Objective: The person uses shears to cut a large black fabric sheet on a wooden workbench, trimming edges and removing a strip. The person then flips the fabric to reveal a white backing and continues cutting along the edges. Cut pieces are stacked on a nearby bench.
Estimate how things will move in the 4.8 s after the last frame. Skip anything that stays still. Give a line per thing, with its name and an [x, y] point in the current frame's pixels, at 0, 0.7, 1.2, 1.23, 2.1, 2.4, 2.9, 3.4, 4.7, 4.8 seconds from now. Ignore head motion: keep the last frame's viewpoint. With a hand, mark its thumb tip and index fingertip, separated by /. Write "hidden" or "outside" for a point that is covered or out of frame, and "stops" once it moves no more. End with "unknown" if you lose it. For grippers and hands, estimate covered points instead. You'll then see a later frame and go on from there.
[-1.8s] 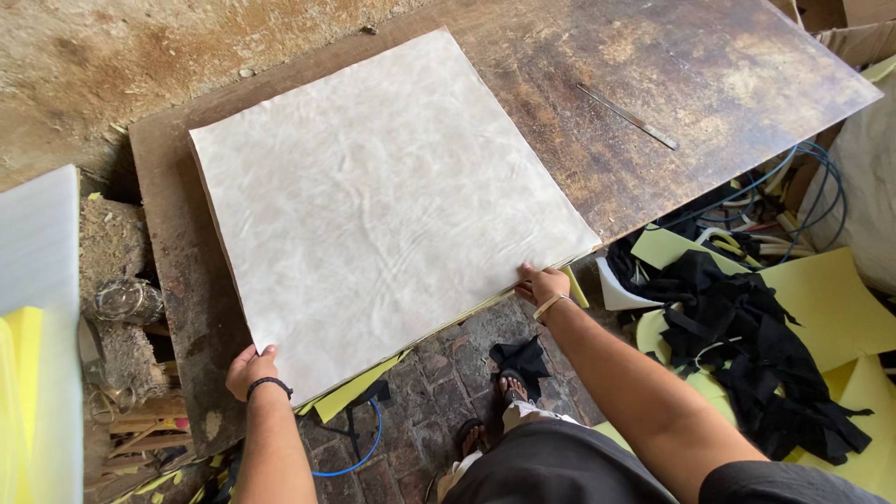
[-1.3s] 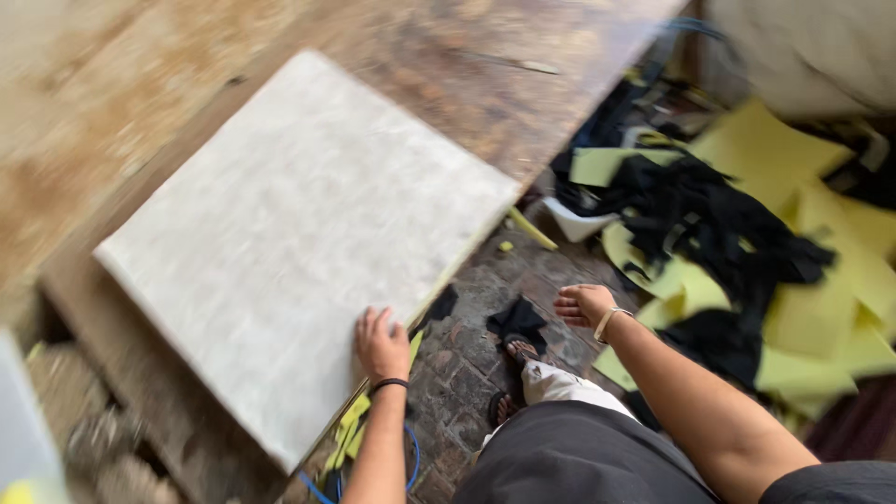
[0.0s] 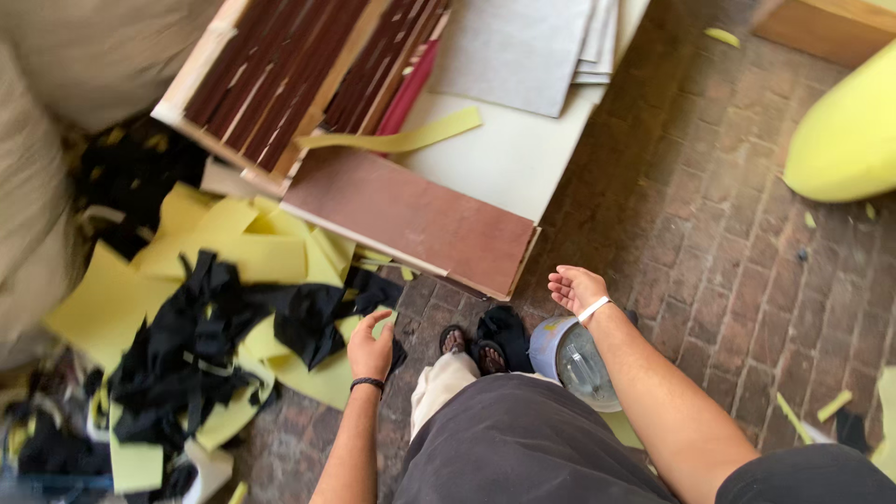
pale grey foam-backed sheet: [511, 42] [511, 42] [526, 37] [528, 37] [552, 30] [541, 69] [541, 203] [471, 207] outside outside
pale grey foam-backed sheet: [594, 35] [594, 35] [594, 35] [594, 35] [641, 26] [640, 79] [620, 189] [521, 126] hidden hidden
pale grey foam-backed sheet: [606, 49] [606, 49] [606, 49] [606, 49] [680, 5] [699, 45] [685, 176] hidden hidden hidden
left hand: [390, 324]/[387, 314] [449, 233]/[447, 229] [552, 229]/[545, 224] [554, 242]/[547, 236] [525, 296]/[505, 292] [518, 286]/[493, 281] [507, 283]/[492, 281] [448, 271]/[436, 266] outside outside
right hand: [562, 268]/[560, 269] [564, 179]/[563, 188] [570, 118]/[574, 136] [572, 110]/[573, 130] [586, 79]/[575, 91] [585, 102]/[566, 109] [574, 211]/[558, 218] [514, 229]/[504, 236] outside outside

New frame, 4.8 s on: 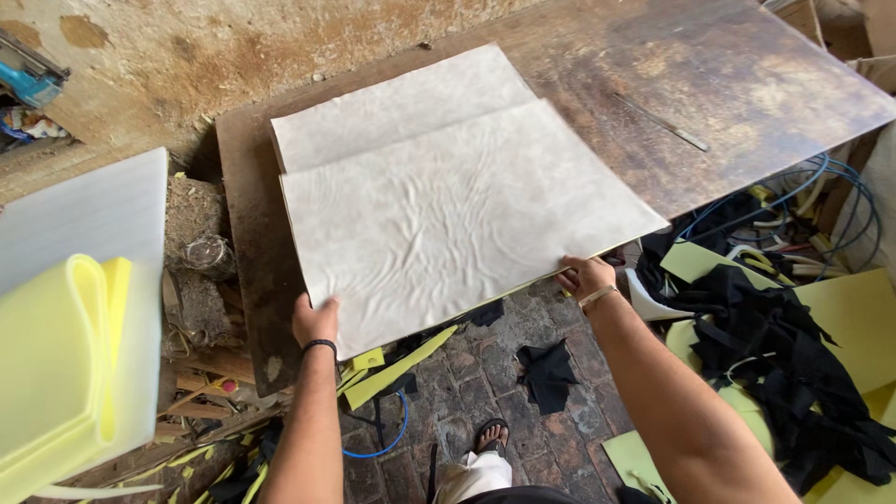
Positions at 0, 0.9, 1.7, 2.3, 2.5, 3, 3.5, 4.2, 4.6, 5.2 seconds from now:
pale grey foam-backed sheet: [455, 224] [428, 182] stops
pale grey foam-backed sheet: hidden hidden outside outside outside outside [661, 250] [396, 201] [387, 204] [377, 214]
left hand: [337, 299]/[317, 295] [408, 267]/[397, 240] outside outside outside [678, 409]/[676, 396] [463, 211]/[460, 195] [287, 320]/[281, 313] [278, 318]/[270, 315] [270, 317]/[261, 313]
right hand: [568, 256]/[569, 254] [616, 361]/[614, 357] outside outside outside outside [719, 318]/[735, 313] [485, 255]/[493, 251] [473, 256]/[482, 250] [478, 248]/[480, 254]

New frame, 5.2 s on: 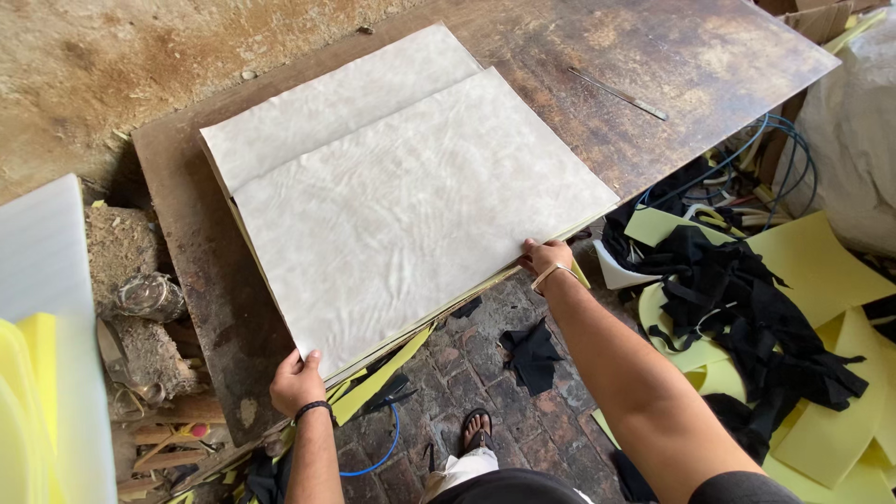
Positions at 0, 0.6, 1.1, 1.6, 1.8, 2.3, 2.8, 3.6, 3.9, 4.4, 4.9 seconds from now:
pale grey foam-backed sheet: [420, 224] [173, 123] stops
pale grey foam-backed sheet: outside outside outside outside outside outside outside [420, 122] [369, 129] [362, 113] [367, 108]
left hand: [315, 354]/[303, 351] [437, 287]/[426, 265] [813, 437]/[836, 437] [781, 489]/[795, 489] [741, 491]/[756, 489] outside [753, 332]/[744, 319] [291, 259]/[271, 254] [280, 269]/[263, 276] [264, 261]/[259, 267] [271, 250]/[266, 255]
right hand: [527, 239]/[528, 245] [624, 328]/[617, 330] outside outside outside outside outside [521, 149]/[528, 146] [491, 164]/[495, 167] [491, 162]/[494, 161] [494, 153]/[498, 157]

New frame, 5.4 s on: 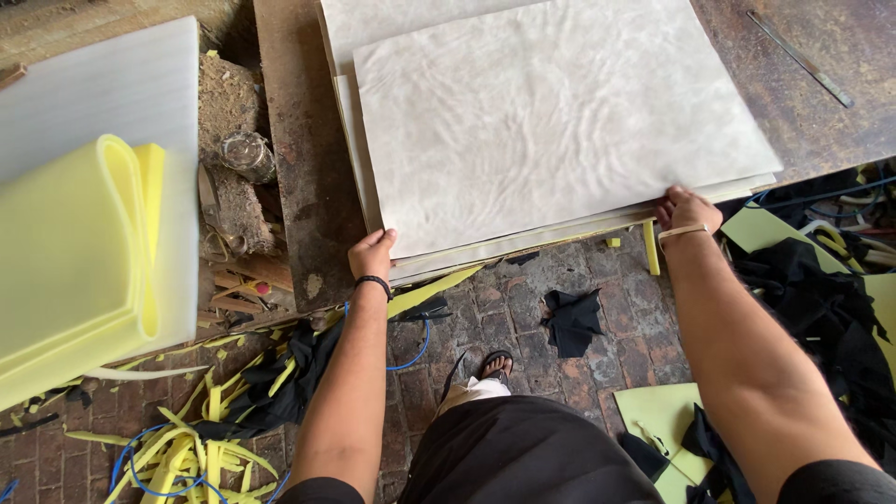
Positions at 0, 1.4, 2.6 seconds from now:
pale grey foam-backed sheet: [553, 123] [521, 131] [527, 85]
left hand: [393, 228]/[387, 226] [383, 227]/[376, 240] [547, 183]/[551, 155]
right hand: [679, 184]/[680, 187] [630, 192]/[632, 205] [592, 429]/[587, 425]

